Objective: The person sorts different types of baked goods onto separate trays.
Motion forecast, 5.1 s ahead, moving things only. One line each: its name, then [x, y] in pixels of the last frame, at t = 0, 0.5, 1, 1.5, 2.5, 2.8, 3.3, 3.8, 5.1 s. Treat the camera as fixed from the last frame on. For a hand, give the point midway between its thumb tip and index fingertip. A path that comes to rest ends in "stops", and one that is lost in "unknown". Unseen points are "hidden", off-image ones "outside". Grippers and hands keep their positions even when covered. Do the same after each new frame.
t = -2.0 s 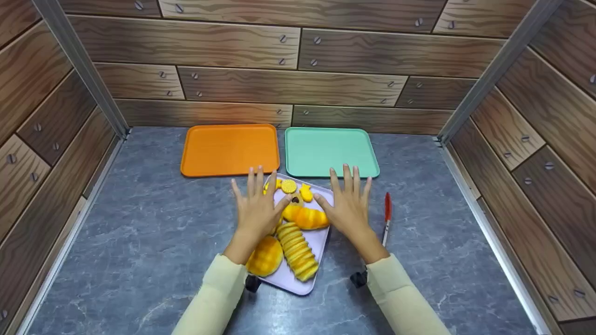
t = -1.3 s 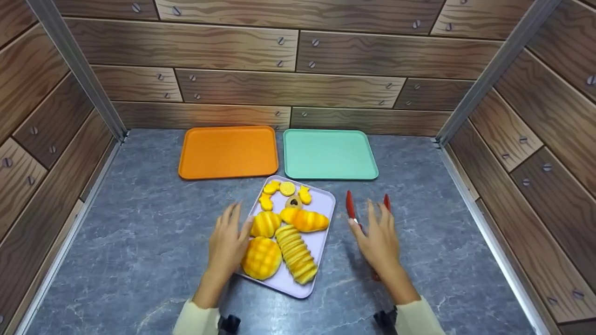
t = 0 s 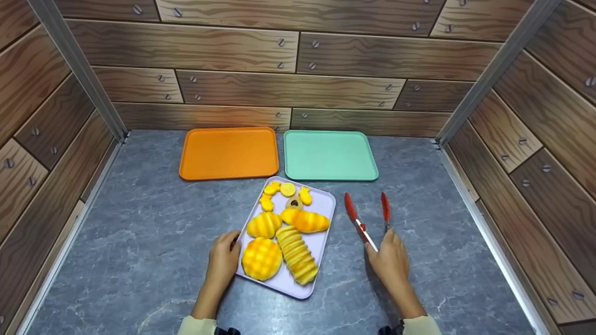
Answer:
red-tipped metal tongs: [372, 228] [375, 227] [374, 227] [374, 226] [354, 218] [347, 215] [342, 211] [339, 209] [351, 202]
yellow animal-shaped cookie: [305, 195] [305, 195] [305, 195] [305, 195] [305, 195] [305, 195] [305, 195] [305, 195] [319, 185]
right hand: [385, 239] [390, 235] [389, 236] [387, 235] [368, 228] [363, 223] [359, 218] [357, 214] [369, 211]

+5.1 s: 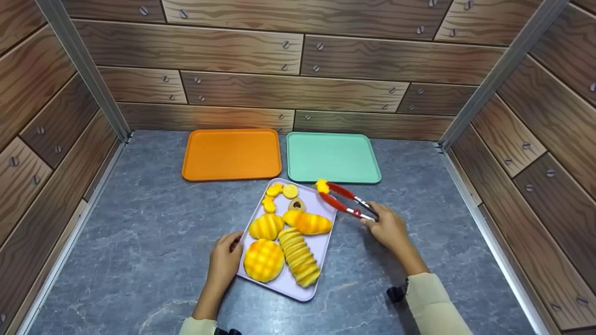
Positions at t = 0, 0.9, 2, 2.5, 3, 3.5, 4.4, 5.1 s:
red-tipped metal tongs: [355, 205] [387, 194] [378, 196] [358, 200] [343, 205] [336, 205] stops
yellow animal-shaped cookie: [322, 187] [368, 171] stops
right hand: [371, 214] [401, 206] [392, 207] [373, 209] [360, 212] [353, 212] stops

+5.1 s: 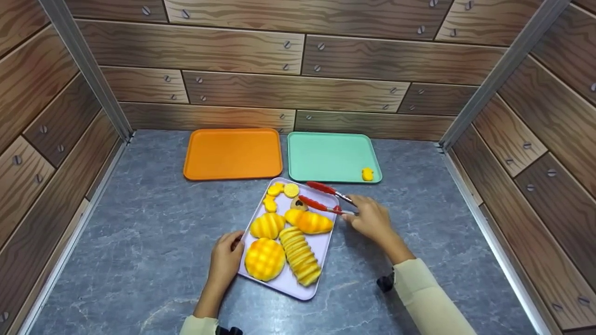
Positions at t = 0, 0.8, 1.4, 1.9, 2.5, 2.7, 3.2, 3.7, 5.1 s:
brown heart-shaped cookie: [298, 204] [298, 203] [303, 202] [306, 201] [306, 201] [306, 201] [306, 201] [307, 198] [311, 190]

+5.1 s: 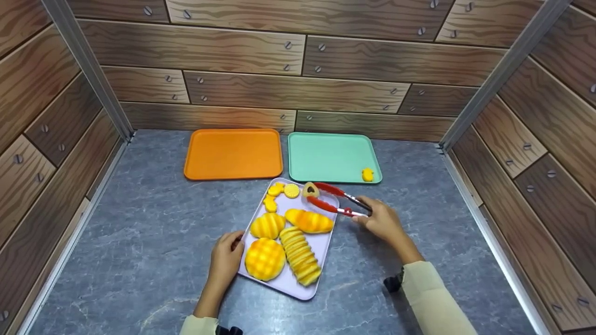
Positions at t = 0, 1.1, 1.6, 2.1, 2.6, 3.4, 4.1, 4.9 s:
red-tipped metal tongs: [343, 203] [374, 185] [379, 177] [376, 177] [377, 179] [347, 194] [327, 205] [322, 203]
brown heart-shaped cookie: [311, 191] [352, 164] [361, 157] stops
right hand: [362, 211] [387, 197] [390, 190] [388, 187] [388, 190] [363, 203] [346, 211] [341, 208]

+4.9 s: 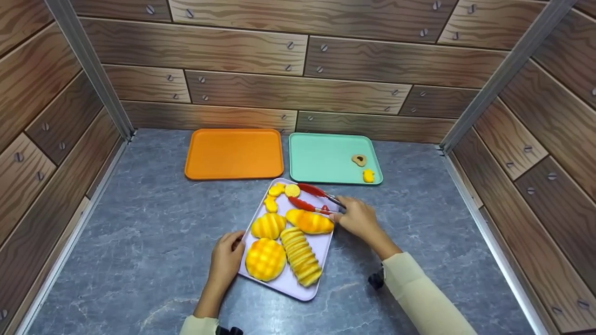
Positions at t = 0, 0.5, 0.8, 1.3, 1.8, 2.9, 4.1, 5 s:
red-tipped metal tongs: [323, 204] [322, 203] [321, 203] [333, 201] [348, 193] [367, 188] [316, 201] [309, 200]
round yellow cookie: [292, 191] [292, 191] [292, 191] [302, 185] [320, 174] [348, 172] stops
right hand: [341, 208] [340, 209] [340, 209] [350, 208] [363, 201] [377, 199] [335, 207] [327, 205]

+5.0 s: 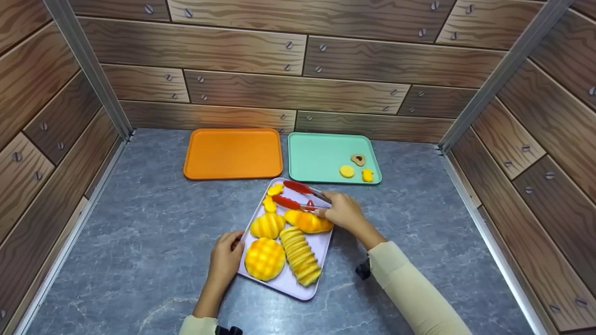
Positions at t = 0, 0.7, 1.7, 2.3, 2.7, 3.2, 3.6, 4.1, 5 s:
red-tipped metal tongs: [308, 200] [306, 199] [334, 188] [354, 177] [357, 176] [346, 183] [326, 193] [302, 203] [306, 201]
yellow fish-shaped cookie: [275, 190] [276, 189] [304, 173] [331, 159] stops
right hand: [326, 204] [324, 203] [350, 195] [367, 187] [368, 185] [360, 190] [343, 198] [322, 207] [326, 205]

